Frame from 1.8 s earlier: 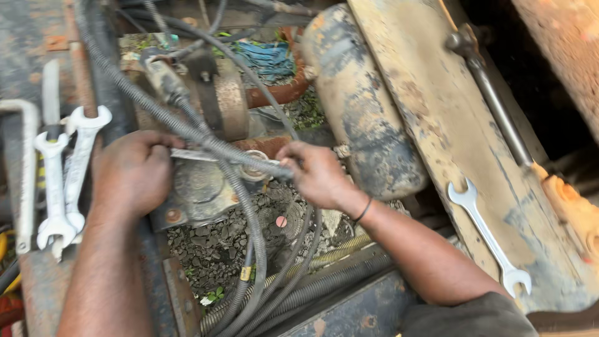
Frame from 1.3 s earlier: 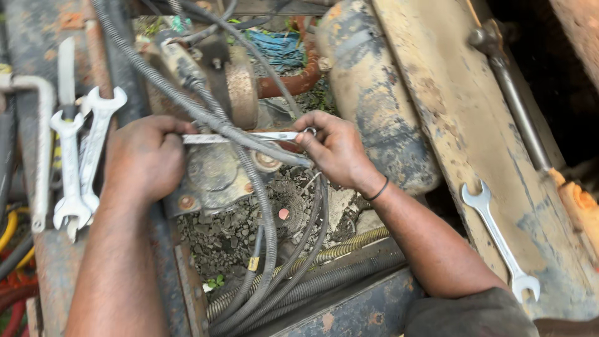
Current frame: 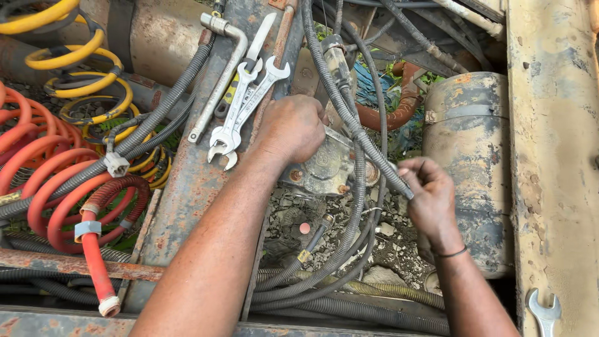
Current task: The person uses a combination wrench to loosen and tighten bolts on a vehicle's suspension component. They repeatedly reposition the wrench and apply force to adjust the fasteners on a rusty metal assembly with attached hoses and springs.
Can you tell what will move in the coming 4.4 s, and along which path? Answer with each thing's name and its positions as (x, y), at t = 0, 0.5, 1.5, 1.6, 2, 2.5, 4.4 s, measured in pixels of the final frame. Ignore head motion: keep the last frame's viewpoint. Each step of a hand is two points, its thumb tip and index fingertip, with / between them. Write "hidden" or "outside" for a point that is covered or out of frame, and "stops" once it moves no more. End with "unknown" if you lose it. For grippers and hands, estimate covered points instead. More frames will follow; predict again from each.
silver double-ended ring wrench: (356, 148) (353, 96) (356, 92) (363, 86) (355, 134) (358, 66) (364, 85)
left hand: (319, 123)/(319, 123) (318, 120)/(315, 118) (318, 105)/(321, 100) (320, 101)/(324, 96) (318, 97)/(329, 98) (327, 97)/(329, 86) (327, 96)/(331, 91)
right hand: (399, 172)/(396, 169) (391, 65)/(387, 61) (396, 63)/(397, 55) (402, 63)/(398, 60) (401, 160)/(397, 158) (387, 28)/(387, 17) unknown

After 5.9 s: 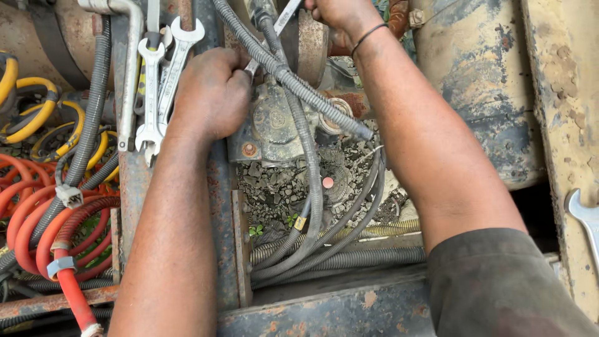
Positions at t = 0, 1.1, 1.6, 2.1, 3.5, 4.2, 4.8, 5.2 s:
silver double-ended ring wrench: (277, 28) (301, 56) (309, 75) (300, 58) (294, 51) outside (213, 36) (224, 30)
left hand: (241, 71)/(246, 69) (238, 89)/(252, 89) (241, 93)/(250, 92) (234, 93)/(247, 87) (234, 81)/(244, 83) (206, 67)/(223, 57) (6, 128)/(11, 115) outside
right hand: outside (346, 24)/(342, 14) (359, 59)/(363, 55) (349, 30)/(350, 14) outside/(334, 13) outside outside outside

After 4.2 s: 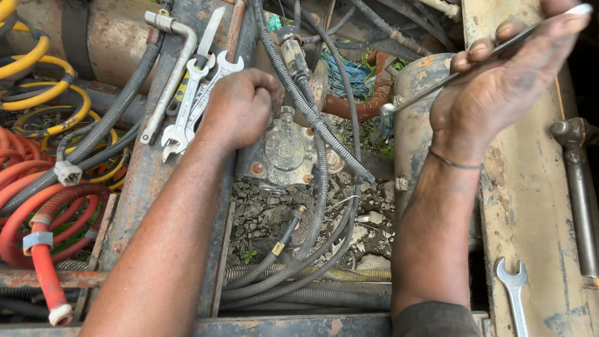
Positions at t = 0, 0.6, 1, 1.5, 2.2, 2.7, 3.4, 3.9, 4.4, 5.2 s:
silver double-ended ring wrench: (482, 60) (263, 70) (270, 67) (181, 145) (318, 108) (232, 83) (195, 141) hidden hidden (210, 124)
left hand: (261, 91)/(274, 87) (110, 97)/(120, 89) (96, 83)/(106, 76) outside (94, 71)/(102, 64) (56, 68)/(67, 69) outside/(30, 86) outside/(15, 88) outside/(31, 80) (69, 68)/(79, 86)
right hand: (552, 35)/(522, 17) outside outside (115, 182)/(147, 169) (363, 112)/(369, 98) (168, 21)/(186, 29) (110, 43)/(135, 66) (99, 122)/(107, 93) (114, 99)/(122, 75) (96, 85)/(115, 59)

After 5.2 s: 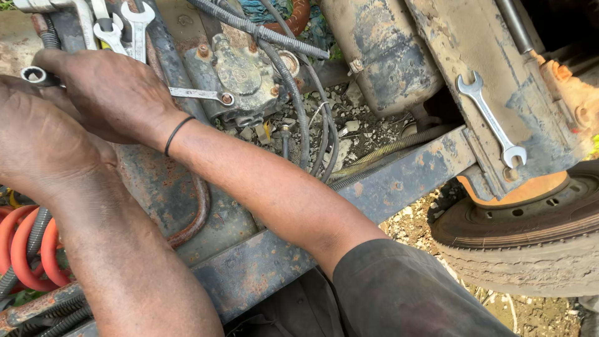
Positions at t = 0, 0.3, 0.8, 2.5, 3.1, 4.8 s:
silver double-ended ring wrench: (172, 92) (198, 128) (272, 134) hidden (276, 152) (283, 134)
left hand: (17, 84)/(37, 97) (28, 72)/(41, 72) (215, 93)/(212, 75) (141, 53)/(141, 32) outside unknown
right hand: (49, 95)/(51, 63) (149, 201)/(156, 190) (290, 193)/(274, 188) unknown

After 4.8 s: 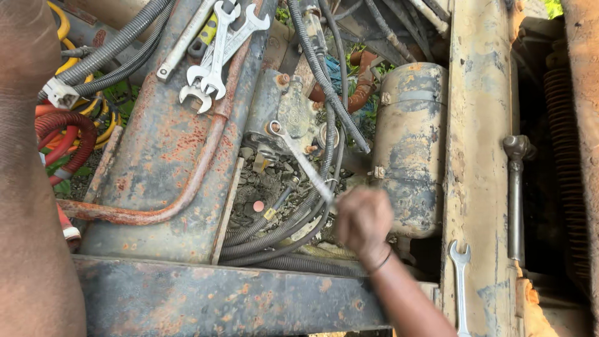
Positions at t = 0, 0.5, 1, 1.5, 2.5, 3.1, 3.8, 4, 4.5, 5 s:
silver double-ended ring wrench: (312, 172) (336, 125) (320, 162) (342, 150) (317, 158) (329, 148) (336, 117) (339, 126) (330, 117) (279, 141)
right hand: (344, 189)/(345, 195) (383, 97)/(374, 96) (367, 111)/(360, 117) (373, 131)/(379, 119) (334, 217)/(333, 218) (354, 204)/(345, 197) (341, 124)/(357, 120) (349, 145)/(361, 149) (351, 130)/(357, 128) (323, 182)/(314, 195)

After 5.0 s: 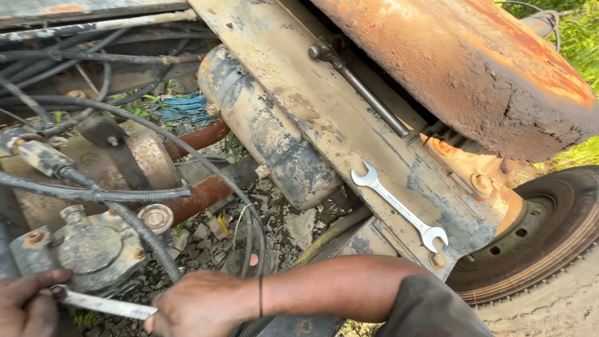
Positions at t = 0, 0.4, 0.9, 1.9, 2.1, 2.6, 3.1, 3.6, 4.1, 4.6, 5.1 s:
silver double-ended ring wrench: (120, 308) (137, 325) (143, 271) outside (143, 315) (148, 264) (157, 264) (169, 296) (159, 248) (177, 282) (203, 239)
left hand: (42, 288)/(66, 273) (51, 305)/(66, 290) (62, 302)/(76, 287) (60, 308)/(83, 296) (66, 309)/(87, 294) (82, 312)/(97, 291) (86, 305)/(98, 292) (100, 300)/(105, 295) (96, 292)/(104, 293) (99, 292)/(107, 287) (110, 272)/(127, 277)
right hand: (152, 320)/(179, 318) outside (183, 262)/(197, 272) outside (151, 333)/outside (162, 231)/(179, 227) (176, 232)/(203, 236) (201, 314)/(214, 298) (188, 230)/(207, 217) (215, 281)/(232, 270) (250, 227)/(257, 220)

